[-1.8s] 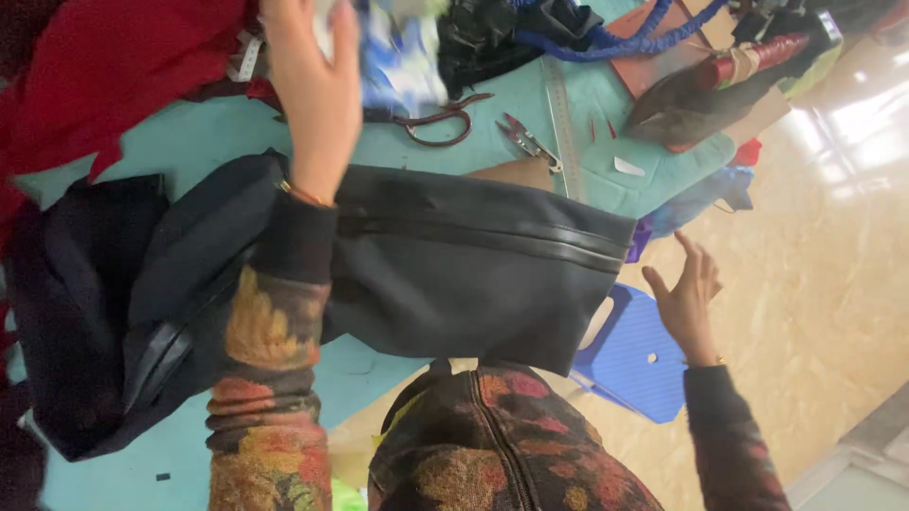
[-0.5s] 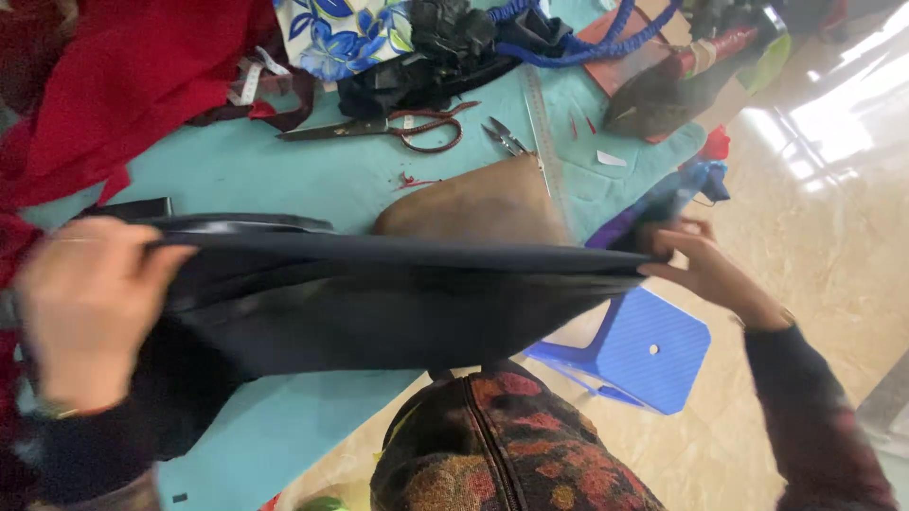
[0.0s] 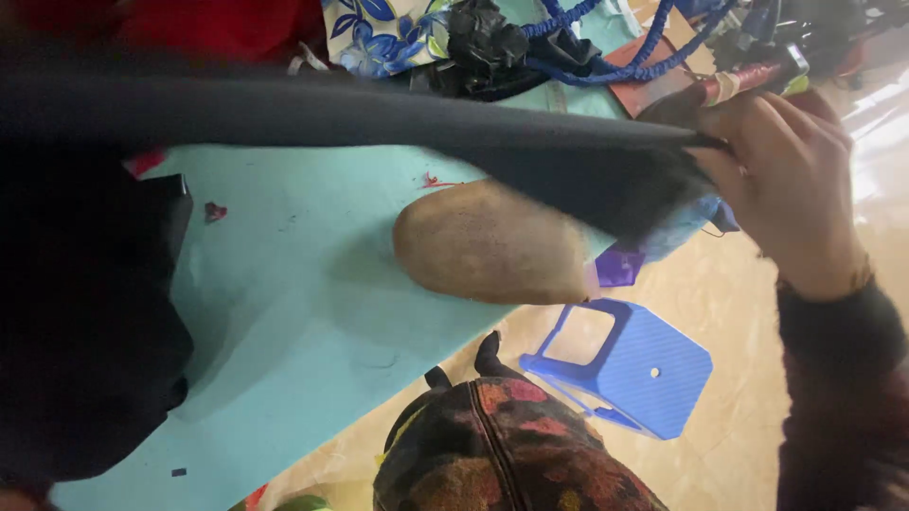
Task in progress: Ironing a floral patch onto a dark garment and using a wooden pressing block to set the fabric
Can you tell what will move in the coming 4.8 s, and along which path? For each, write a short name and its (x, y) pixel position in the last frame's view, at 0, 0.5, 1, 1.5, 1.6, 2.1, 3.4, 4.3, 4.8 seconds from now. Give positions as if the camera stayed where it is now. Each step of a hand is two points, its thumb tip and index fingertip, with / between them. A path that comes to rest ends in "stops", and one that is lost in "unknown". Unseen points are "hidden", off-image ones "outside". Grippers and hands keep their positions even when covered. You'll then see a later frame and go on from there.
dark trousers: (213, 121) (241, 301) (247, 290) (236, 313) (237, 315) (276, 305) (264, 312) stops
blue floral cloth: (384, 34) (384, 34) (384, 34) (384, 34) (384, 34) (384, 34) (384, 34) (371, 18) (462, 60)
right hand: (681, 155)/(711, 152) (564, 302)/(567, 299) (599, 258)/(614, 231) (619, 270)/(626, 249) (603, 262)/(606, 238) (522, 258)/(518, 231) (557, 180)/(553, 150) outside unknown

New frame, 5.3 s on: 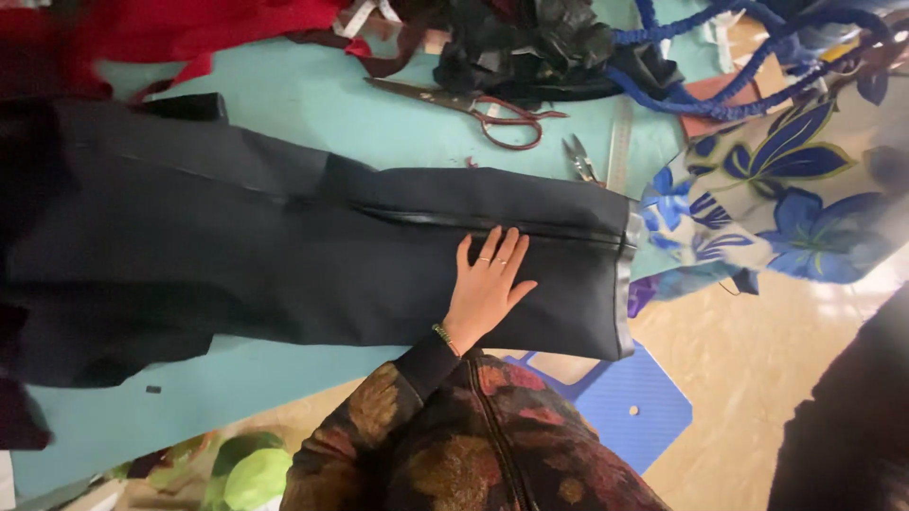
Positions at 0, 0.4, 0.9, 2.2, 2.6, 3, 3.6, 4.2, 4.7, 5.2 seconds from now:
blue floral cloth: (774, 192) (615, 225) (542, 228) (659, 194) (647, 122) (537, 262) (534, 280) (556, 250) (547, 236) (547, 236)
left hand: (537, 280)/(525, 238) (529, 280)/(516, 253) (527, 296)/(514, 253) (596, 172)/(595, 153) (527, 151)/(524, 144) (521, 334)/(510, 313) (434, 259)/(422, 258) (465, 220)/(464, 206) (542, 280)/(529, 236) (573, 277)/(553, 235)
right hand: (809, 154)/(831, 111) (498, 223)/(512, 194) (531, 311)/(541, 266) (731, 99)/(719, 111) (804, 125)/(805, 144) (627, 284)/(626, 267) (583, 237)/(599, 228) (628, 212)/(659, 197) (539, 279)/(545, 238) (653, 240)/(675, 205)

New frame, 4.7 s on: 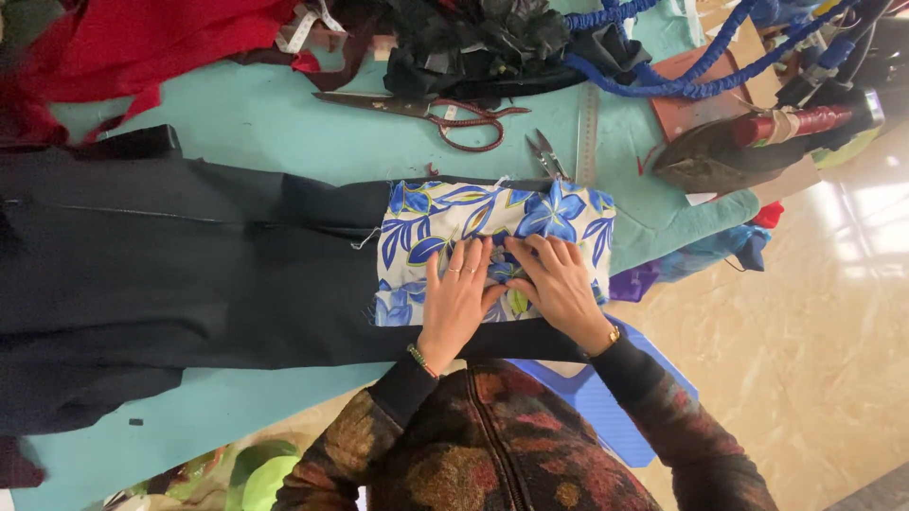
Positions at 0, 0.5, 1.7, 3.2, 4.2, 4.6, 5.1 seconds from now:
steam iron with red handle: (760, 145) (760, 145) (598, 250) (435, 225) (573, 247) (457, 219) (489, 223)
left hand: (508, 283)/(490, 239) (540, 278)/(516, 236) (484, 282)/(453, 234) (367, 292)/(343, 253) (431, 269)/(397, 228) (392, 289)/(354, 249) (396, 294)/(368, 258)
right hand: (505, 283)/(509, 240) (627, 230)/(645, 192) (577, 260)/(611, 233) (403, 247)/(442, 225) (556, 258)/(593, 236) (387, 245)/(433, 220) (385, 238)/(428, 204)

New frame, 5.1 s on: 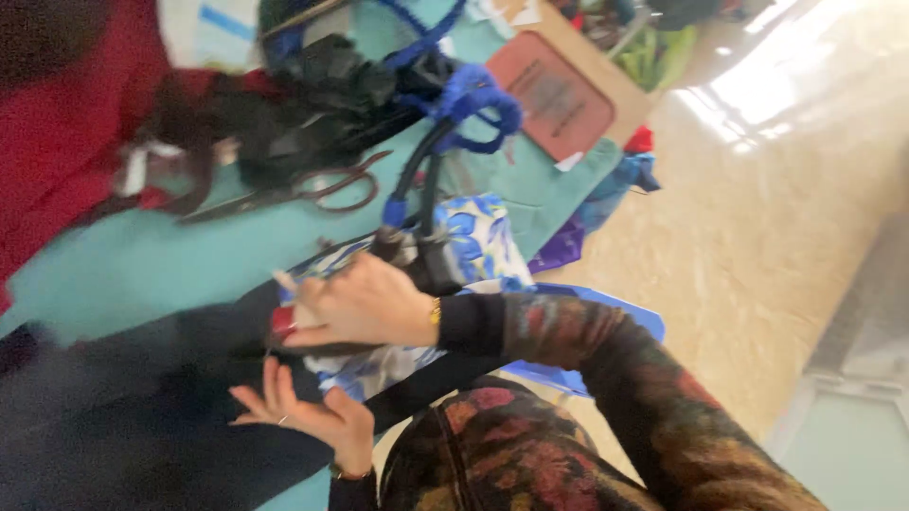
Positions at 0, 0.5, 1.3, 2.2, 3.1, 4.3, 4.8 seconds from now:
blue floral cloth: (462, 255) (462, 255) (462, 255) (462, 255) (462, 255) (462, 255) (396, 297)
steam iron with red handle: (348, 312) (401, 295) (388, 309) (486, 265) (427, 286) (590, 106) (582, 110)
left hand: (325, 389)/(286, 365) (353, 364)/(314, 345) (322, 397)/(276, 382) (324, 386)/(283, 369) (353, 375)/(307, 350) (354, 353)/(298, 358) (333, 332)/(329, 338)
right hand: (291, 343)/(321, 290) (349, 321)/(389, 282) (339, 334)/(368, 291) (469, 274)/(489, 240) (395, 314)/(409, 265) (574, 118)/(561, 74) (591, 120)/(585, 84)

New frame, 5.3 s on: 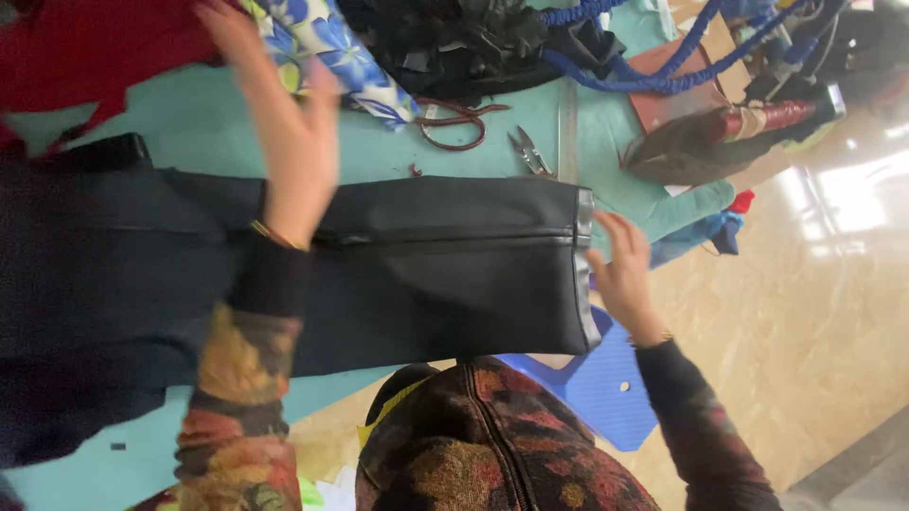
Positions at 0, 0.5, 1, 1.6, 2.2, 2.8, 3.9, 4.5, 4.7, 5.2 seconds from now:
dark trousers: (213, 270) (213, 270) (238, 280) (211, 279) (201, 281) stops
blue floral cloth: (334, 57) (278, 22) (278, 22) (278, 22) (278, 22) (281, 23) (436, 192) (480, 158) (471, 172) (494, 152)
left hand: (329, 71)/(263, 29) (442, 233)/(425, 182) (361, 201)/(340, 202) (332, 232)/(312, 197) (430, 287)/(431, 238) (298, 78)/(264, 78) (444, 169)/(430, 165) (381, 81)/(368, 98) (433, 100)/(416, 113) (330, 145)/(317, 155)
right hand: (585, 250)/(596, 213) (568, 264)/(582, 230) (588, 225)/(588, 220) (556, 289)/(568, 265) (517, 244)/(526, 201) (517, 246)/(528, 202) (458, 220)/(463, 170) (590, 148)/(586, 157) (551, 155)/(483, 102) (618, 139)/(647, 140)

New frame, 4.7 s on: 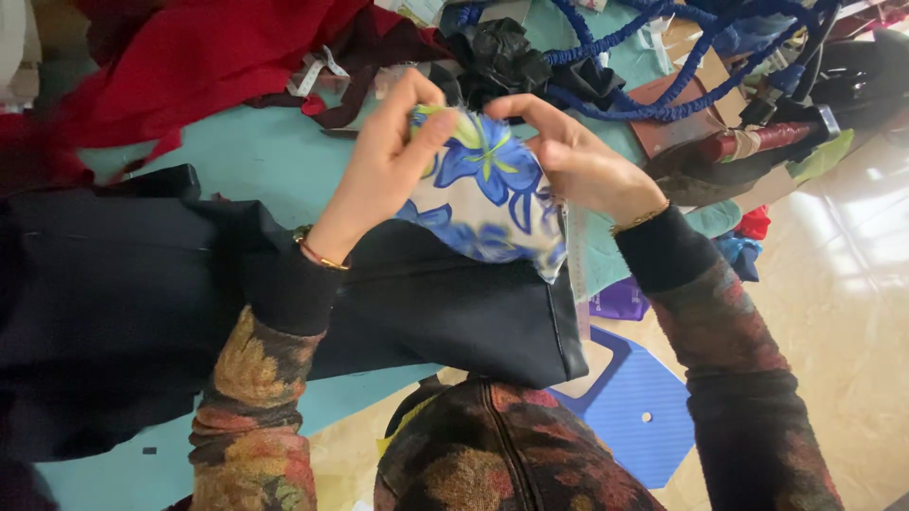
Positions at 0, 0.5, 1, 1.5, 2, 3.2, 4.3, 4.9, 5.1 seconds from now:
blue floral cloth: (483, 185) (505, 171) (491, 264) (482, 268) stops
steam iron with red handle: (739, 159) (739, 159) (739, 159) (739, 159) (698, 183) (494, 255) (505, 264) stops
left hand: (448, 114)/(434, 128) (363, 155)/(351, 164) (499, 333)/(489, 302) (531, 304)/(508, 260) (488, 302)/(455, 266) (376, 290)/(378, 283) (394, 294)/(396, 287) (390, 296)/(394, 289) (378, 298)/(392, 292)
right hand: (548, 157)/(491, 120) (616, 154)/(642, 154) (554, 303)/(543, 264) (666, 211)/(692, 154) (684, 200)/(692, 149) (461, 287)/(496, 262) (466, 288)/(501, 264) (465, 299)/(495, 261) (467, 296)/(495, 261)

